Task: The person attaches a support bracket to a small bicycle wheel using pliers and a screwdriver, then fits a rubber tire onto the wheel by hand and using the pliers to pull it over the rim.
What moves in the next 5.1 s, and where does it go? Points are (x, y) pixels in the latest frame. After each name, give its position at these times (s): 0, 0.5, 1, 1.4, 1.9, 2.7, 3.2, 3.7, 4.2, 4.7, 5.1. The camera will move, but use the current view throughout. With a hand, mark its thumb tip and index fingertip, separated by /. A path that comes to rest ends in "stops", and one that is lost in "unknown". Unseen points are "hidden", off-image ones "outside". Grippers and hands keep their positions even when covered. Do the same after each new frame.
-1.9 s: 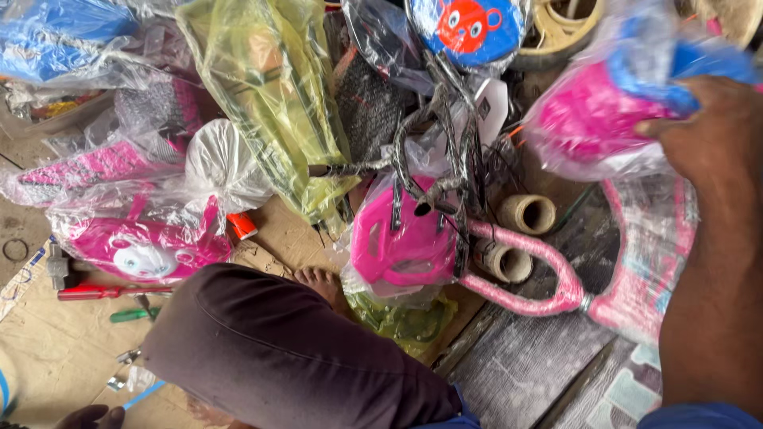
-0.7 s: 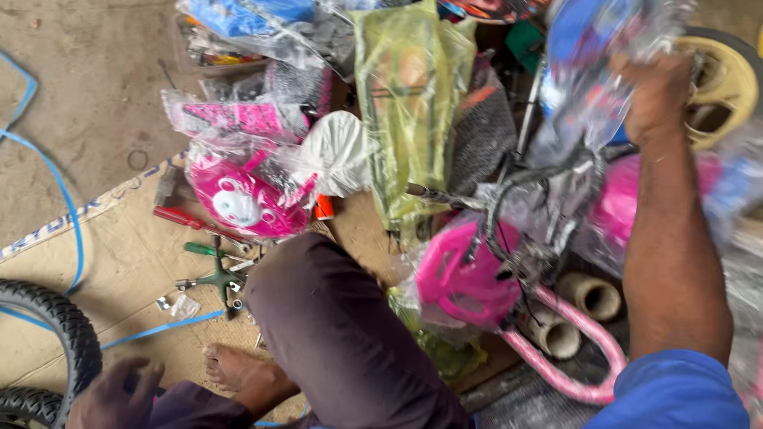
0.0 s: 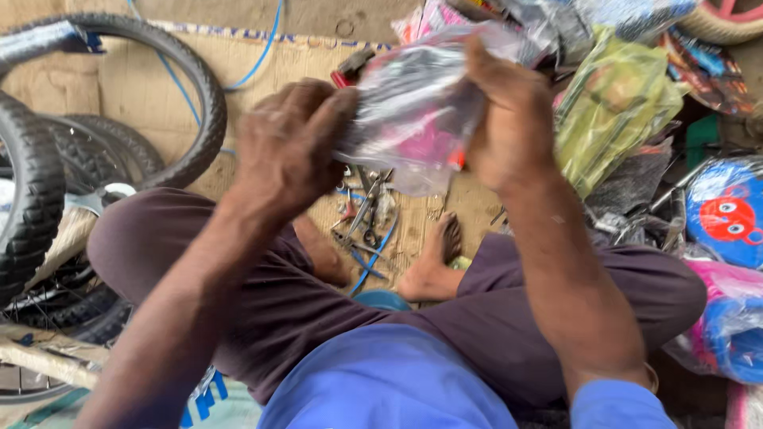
large clear plastic bag: (411, 110) (307, 198) (312, 166) (301, 158) (307, 160) (310, 146) (334, 147) (348, 133) (391, 129) (349, 134) (344, 154)
large metal scissors: hidden hidden hidden hidden (406, 222) (400, 206) (350, 240) (358, 216) (473, 119) (504, 182) hidden
left hand: (347, 138)/(360, 85) (306, 168)/(295, 172) (285, 156)/(279, 159) (277, 158)/(265, 160) (277, 137)/(269, 152) (285, 150)/(282, 148) (316, 124)/(309, 132) (338, 140)/(334, 149) (323, 169)/(330, 176) (253, 145)/(258, 127) (312, 150)/(318, 150)
right hand: (487, 55)/(459, 82) (377, 234)/(380, 196) (381, 234)/(379, 199) (397, 212)/(388, 176) (411, 222)/(406, 208) (395, 205)/(403, 188) (387, 256)/(340, 249) (397, 211)/(341, 212) (475, 141)/(469, 117) (501, 191)/(502, 179) (359, 144)/(367, 129)

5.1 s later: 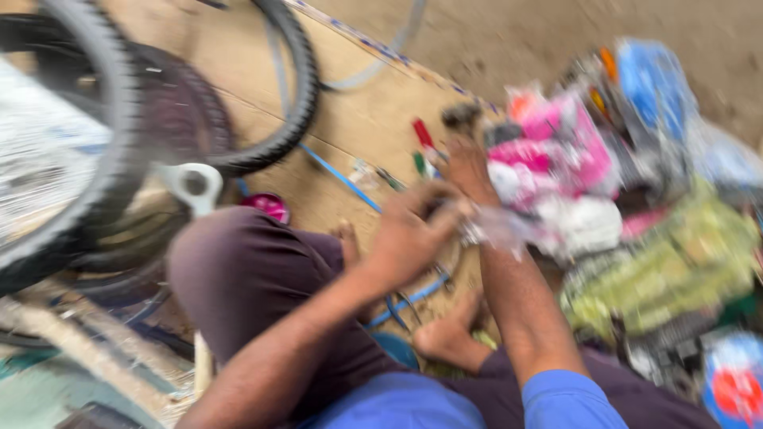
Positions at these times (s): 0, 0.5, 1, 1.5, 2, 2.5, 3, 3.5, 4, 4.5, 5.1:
large clear plastic bag: (495, 224) (474, 205) (516, 255) (524, 262) (10, 311) hidden hidden hidden hidden hidden hidden
blue training wheel with black tire: hidden hidden hidden (466, 249) (466, 249) (466, 249) (466, 249) (466, 249) (466, 249) (464, 260) (497, 254)
blue training wheel with black tire: hidden hidden hidden (382, 209) (382, 209) (382, 209) (382, 209) (374, 240) (416, 206) (368, 192) (368, 192)
black metal support bracket: hidden hidden hidden hidden (460, 243) (490, 210) stops
left hand: (468, 207)/(464, 203) (450, 183)/(444, 178) (503, 268)/(488, 213) (526, 299)/(521, 214) outside outside (223, 189)/(219, 186) (330, 100)/(316, 101) (352, 75)/(345, 94) (362, 84)/(342, 107) (425, 132)/(414, 130)
right hand: (433, 157)/(447, 146) (455, 214)/(458, 208) (582, 235)/(566, 246) (582, 224)/(564, 235) (537, 204)/(533, 195) (521, 197)/(517, 191) (403, 214)/(417, 190) (376, 264)/(369, 249) (434, 203)/(442, 191) (470, 246)/(484, 233) (412, 198)/(415, 194)

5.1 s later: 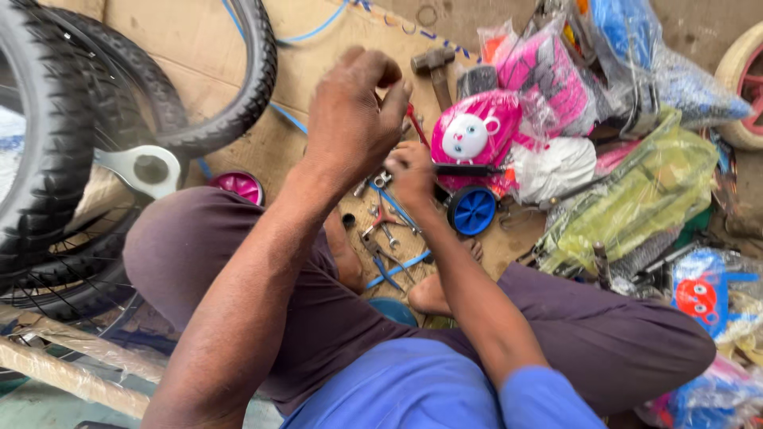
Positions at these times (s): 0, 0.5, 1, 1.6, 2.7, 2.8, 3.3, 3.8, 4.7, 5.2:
blue training wheel with black tire: (473, 211) (473, 211) (473, 211) (473, 211) (473, 211) (473, 211) (473, 211) (473, 211) (467, 209) (500, 176)
small clear hardware packet: hidden (475, 156) (497, 142) (483, 129) (460, 168) (460, 165) (442, 141) (419, 126) (320, 59) (234, 0)
small metal nuts and washers: hidden hidden hidden hidden hidden hidden (453, 185) (414, 203) (433, 200) (433, 200)
left hand: (405, 77)/(392, 77) (486, 161)/(479, 163) (482, 147)/(475, 145) (475, 137)/(483, 141) (467, 180)/(455, 173) (465, 174)/(459, 166) (425, 136)/(427, 133) (406, 113)/(427, 106) (179, 8)/(162, 49) (464, 110)/(436, 81)
right hand: (387, 162)/(390, 157) (496, 162)/(491, 151) (515, 158)/(503, 148) (486, 149)/(483, 129) (504, 147)/(455, 144) (501, 149)/(450, 143) (495, 156)/(443, 157) (422, 179)/(399, 194) (460, 198)/(490, 183) (460, 177)/(531, 150)

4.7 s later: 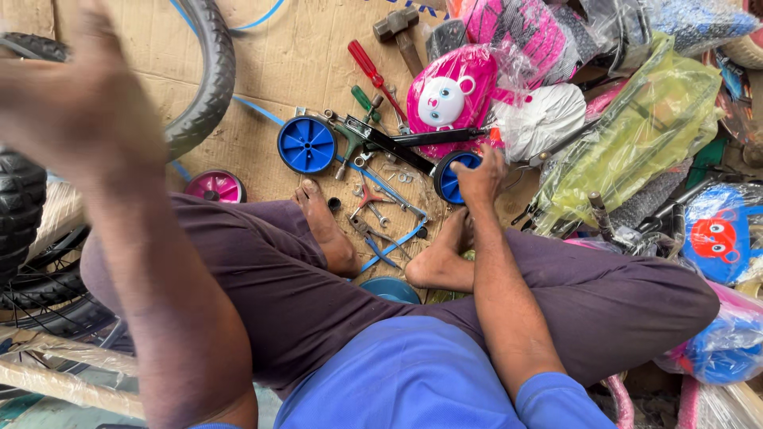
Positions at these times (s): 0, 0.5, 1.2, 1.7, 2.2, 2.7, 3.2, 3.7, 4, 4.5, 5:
large metal scissors: (536, 160) (536, 160) (536, 160) (539, 161) (551, 147) (512, 160) (470, 301) (505, 281) (505, 266) (482, 277) (477, 274)
blue training wheel with black tire: (459, 178) (477, 140) (517, 122) (562, 169) (488, 310) (335, 317) (326, 269) (394, 260) (390, 269) (365, 265) (337, 261)
small clear hardware packet: (225, 50) (107, 4) (107, 4) (107, 4) (107, 4) (107, 4) (107, 4) (107, 4) (107, 4) (107, 4) hidden
left hand: (78, 23)/(77, 70) (408, 76)/(375, 48) (389, 89)/(408, 92) (320, 73)/(414, 81) (403, 243)/(406, 249) (321, 207)/(322, 186) (337, 219)/(332, 192) (329, 215)/(325, 190) (337, 210)/(332, 198) (349, 216)/(334, 194) (349, 219)/(336, 195)
right hand: (453, 167)/(484, 146) (440, 146)/(513, 104) (414, 173)/(438, 126) (542, 142)/(566, 147) (532, 144)/(562, 144) (540, 161)/(540, 124) (474, 312)/(458, 291) (500, 321)/(490, 266) (499, 290)/(484, 255) (480, 278)/(456, 263) (477, 272)/(453, 257)

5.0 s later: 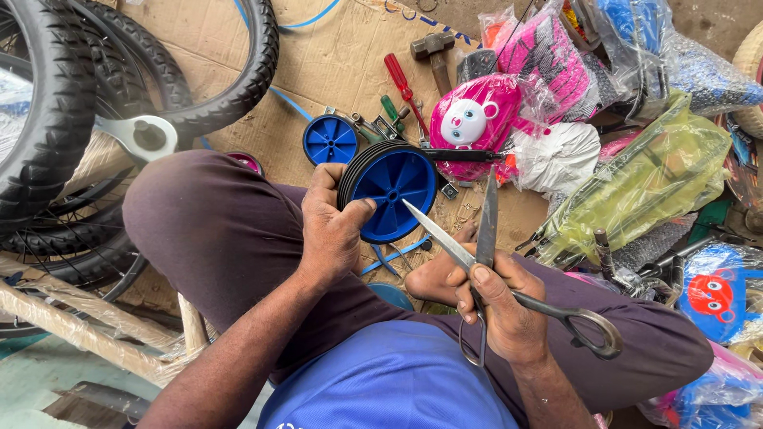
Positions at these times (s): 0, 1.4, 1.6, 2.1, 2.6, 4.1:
large metal scissors: (480, 274) (488, 283) (486, 280) (489, 270) (484, 249) (490, 270)
left hand: (368, 202)/(360, 178) (367, 204)/(356, 177) (369, 203)/(357, 177) (381, 208)/(368, 186) (378, 201)/(366, 175) (383, 207)/(373, 184)
right hand: (483, 269)/(461, 254) (494, 275)/(467, 256) (490, 274)/(464, 255) (492, 264)/(470, 248) (456, 272)/(453, 252) (478, 270)/(465, 249)

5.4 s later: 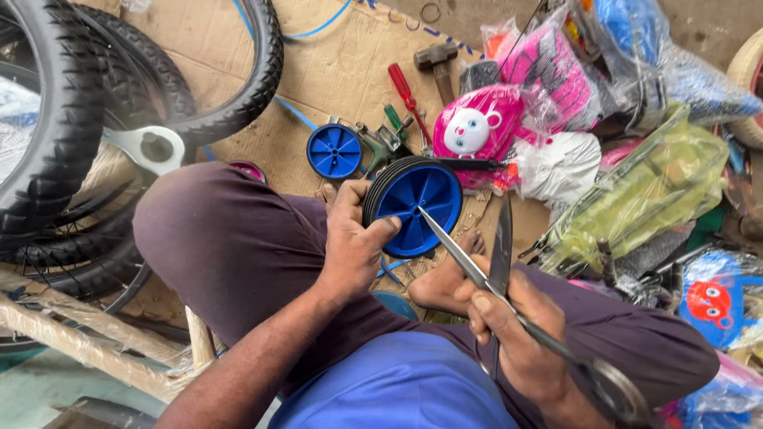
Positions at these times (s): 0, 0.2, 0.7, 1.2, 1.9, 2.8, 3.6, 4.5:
large metal scissors: (495, 292) (492, 290) (496, 291) (481, 290) (463, 267) (482, 288) (479, 276) (475, 287)
blue training wheel with black tire: (415, 207) (417, 209) (416, 215) (412, 219) (402, 211) (407, 203) (408, 197) (396, 199)
left hand: (395, 219)/(384, 192) (398, 222)/(388, 194) (395, 223)/(384, 195) (396, 232)/(386, 209) (389, 225)/(383, 195) (389, 213)/(375, 185) (393, 219)/(382, 189) (378, 213)/(360, 185)
right hand: (483, 297)/(470, 269) (481, 292)/(468, 262) (488, 295)/(473, 263) (470, 293)/(456, 269) (451, 295)/(433, 261) (476, 291)/(456, 259) (468, 280)/(446, 267) (468, 292)/(453, 259)

